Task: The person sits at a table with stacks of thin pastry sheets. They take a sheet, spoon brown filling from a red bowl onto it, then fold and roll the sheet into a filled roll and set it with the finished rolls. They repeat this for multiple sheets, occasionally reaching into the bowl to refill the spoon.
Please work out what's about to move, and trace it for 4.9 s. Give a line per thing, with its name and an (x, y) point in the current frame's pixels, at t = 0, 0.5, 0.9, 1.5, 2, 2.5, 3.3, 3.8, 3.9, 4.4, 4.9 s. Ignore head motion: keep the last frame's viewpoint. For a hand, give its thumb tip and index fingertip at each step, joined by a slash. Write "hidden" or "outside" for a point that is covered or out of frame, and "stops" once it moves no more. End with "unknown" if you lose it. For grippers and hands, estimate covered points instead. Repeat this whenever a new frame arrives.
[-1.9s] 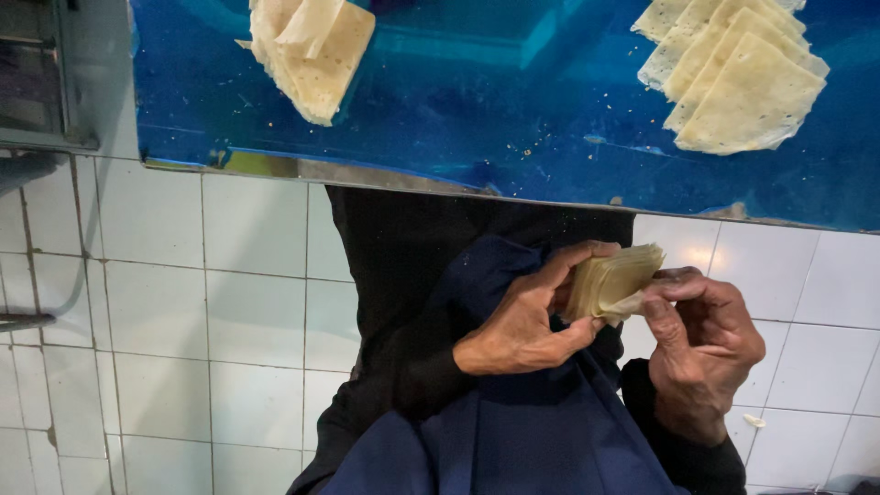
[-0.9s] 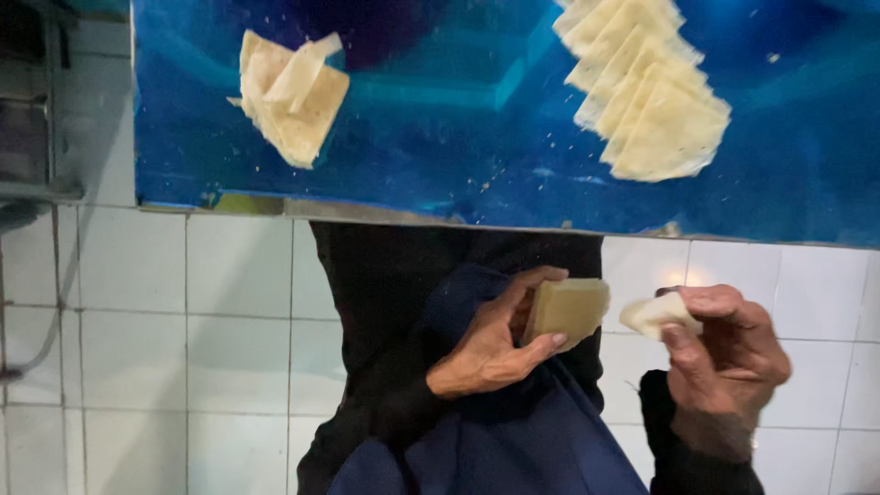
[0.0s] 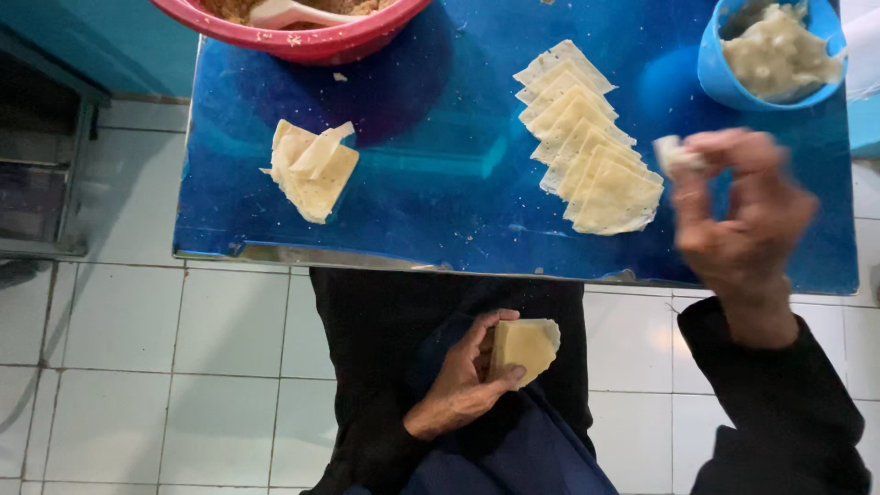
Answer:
thick stack of pastry sheets: (524, 349) (511, 327) (508, 322) (508, 315) (536, 308) (548, 321) (543, 309) (536, 332) (536, 335) (509, 334) (503, 327)
thin pastry sheet: (677, 157) (606, 201) (601, 189) stops
thin pastry sheet: hidden hidden hidden hidden hidden (554, 342) (557, 331) (594, 320) (606, 320) (665, 274) (650, 262)
left hand: (523, 373)/(515, 315) (511, 345)/(500, 295) (507, 341)/(498, 292) (507, 334)/(498, 288) (522, 350)/(522, 273) (548, 362)/(546, 290) (544, 338)/(540, 278) (535, 352)/(539, 295) (529, 356)/(535, 301) (502, 355)/(506, 300) (498, 348)/(501, 295)
right hand: (678, 167)/(700, 150) (603, 211)/(622, 192) (628, 184)/(631, 165) (607, 165)/(614, 151) (556, 351)/(548, 324) (562, 356)/(553, 333) (560, 346)/(556, 322) (610, 324)/(603, 312) (632, 316)/(620, 301) (686, 256)/(679, 243) (674, 246)/(668, 233)

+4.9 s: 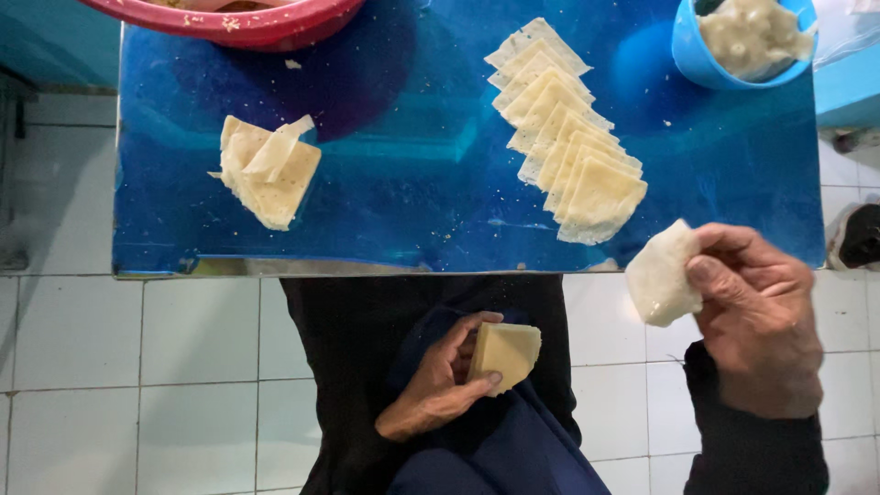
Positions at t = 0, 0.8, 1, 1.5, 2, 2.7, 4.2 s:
thick stack of pastry sheets: (505, 355) (506, 346) (510, 344) (545, 338) (546, 347) (536, 358) (504, 337)
thin pastry sheet: (664, 274) (617, 201) (617, 210) (627, 223) (627, 223) (627, 223) hidden
thin pastry sheet: hidden hidden hidden hidden (566, 356) (640, 333) (649, 233)
left hand: (500, 380)/(499, 317) (503, 367)/(500, 309) (507, 368)/(502, 307) (535, 390)/(528, 300) (554, 393)/(545, 309) (525, 392)/(529, 321) (491, 393)/(488, 324)
right hand: (700, 261)/(690, 246) (608, 230)/(614, 232) (607, 239)/(615, 239) (558, 383)/(551, 365) (569, 371)/(571, 360) (703, 320)/(664, 315) (696, 288)/(694, 253)

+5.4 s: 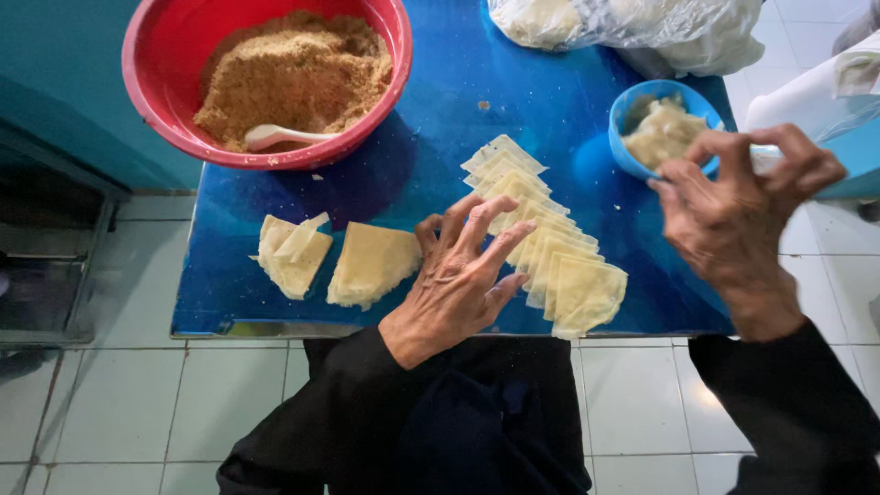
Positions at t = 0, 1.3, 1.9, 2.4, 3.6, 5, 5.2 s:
left hand: (521, 280)/(529, 225) (522, 281)/(528, 225) (518, 283)/(525, 227) (522, 287)/(526, 231) (532, 334)/(540, 295) (518, 313)/(514, 243) (505, 269)/(489, 208)
right hand: (673, 189)/(687, 188) (678, 214)/(702, 191) (657, 220)/(692, 192) (656, 222)/(702, 188) (532, 235)/(552, 210) (524, 230)/(542, 185) (517, 217)/(539, 167)

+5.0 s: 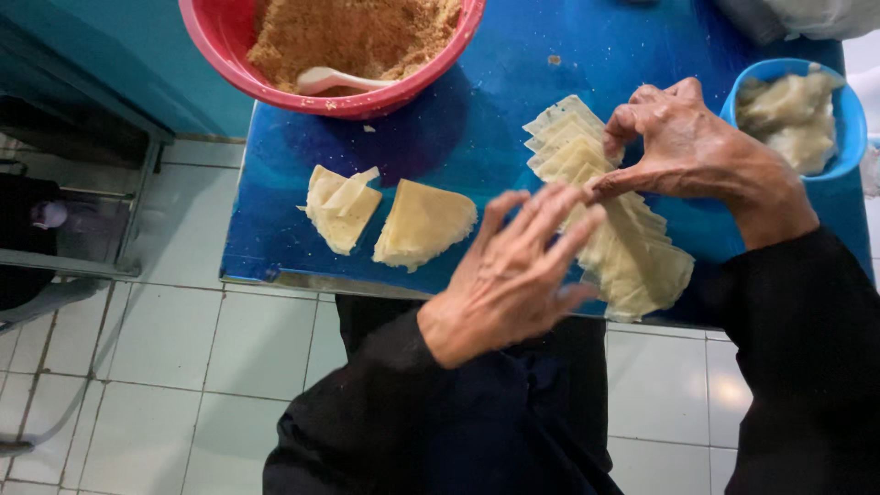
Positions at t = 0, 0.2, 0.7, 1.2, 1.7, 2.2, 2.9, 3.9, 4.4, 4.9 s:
left hand: (585, 295)/(592, 218) (573, 245)/(564, 176) (570, 233)/(566, 171) (565, 224)/(561, 164) stops
right hand: (594, 204)/(618, 155) (587, 189)/(617, 135) (578, 142)/(612, 92) (562, 104)/(603, 68) (588, 90)/(598, 73) (542, 95)/(577, 68) (557, 104)/(565, 89) (576, 115)/(595, 97) (599, 134)/(609, 114) (566, 95)/(585, 84)

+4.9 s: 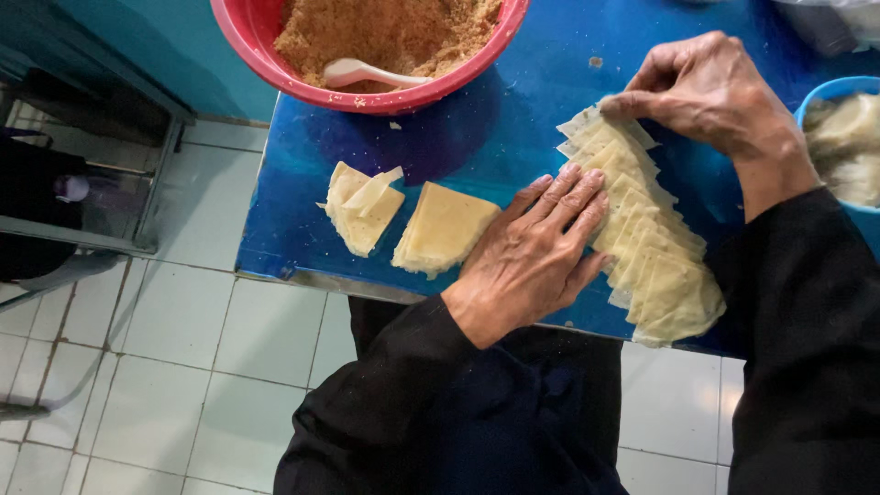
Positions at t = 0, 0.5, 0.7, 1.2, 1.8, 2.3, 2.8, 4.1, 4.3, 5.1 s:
left hand: (602, 255)/(600, 195) (598, 255)/(597, 193) (597, 251)/(593, 194) (598, 257)/(595, 197) (606, 268)/(596, 198) (607, 278)/(604, 216) (604, 276)/(607, 198) (619, 371)/(661, 322) (613, 372)/(658, 328) (612, 367)/(658, 314)
right hand: (610, 109)/(632, 97) (613, 189)/(636, 160) (608, 158)/(631, 137) (639, 114)/(664, 109) (638, 231)/(653, 163) (618, 165)/(666, 96) (655, 279)/(677, 207) (664, 247)/(697, 187) (664, 220)/(701, 182) (614, 210)/(655, 126)

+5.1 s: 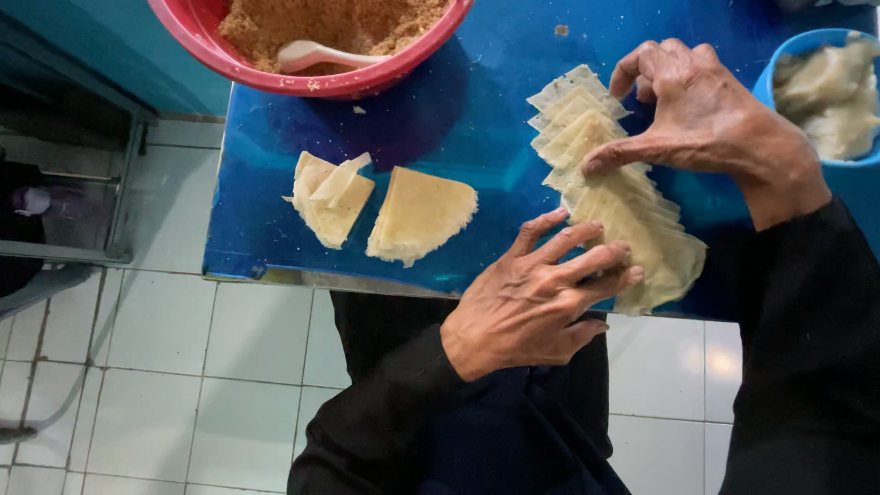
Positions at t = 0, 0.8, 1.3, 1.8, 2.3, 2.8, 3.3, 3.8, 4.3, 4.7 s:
left hand: (597, 331)/(638, 275) (595, 324)/(631, 268) (589, 325)/(623, 269) (584, 331)/(621, 272) (597, 337)/(636, 285) (604, 338)/(635, 284) (605, 342)/(638, 290) (627, 344)/(652, 297) (341, 200)/(293, 168) (338, 208)/(296, 150)
right hand: (591, 175)/(627, 86) (580, 59)/(615, 33) (631, 86)/(593, 69) (630, 183)/(599, 159) (658, 268)/(670, 212) (662, 226)/(676, 181) (750, 260)/(720, 239) (808, 162)/(810, 146) unknown

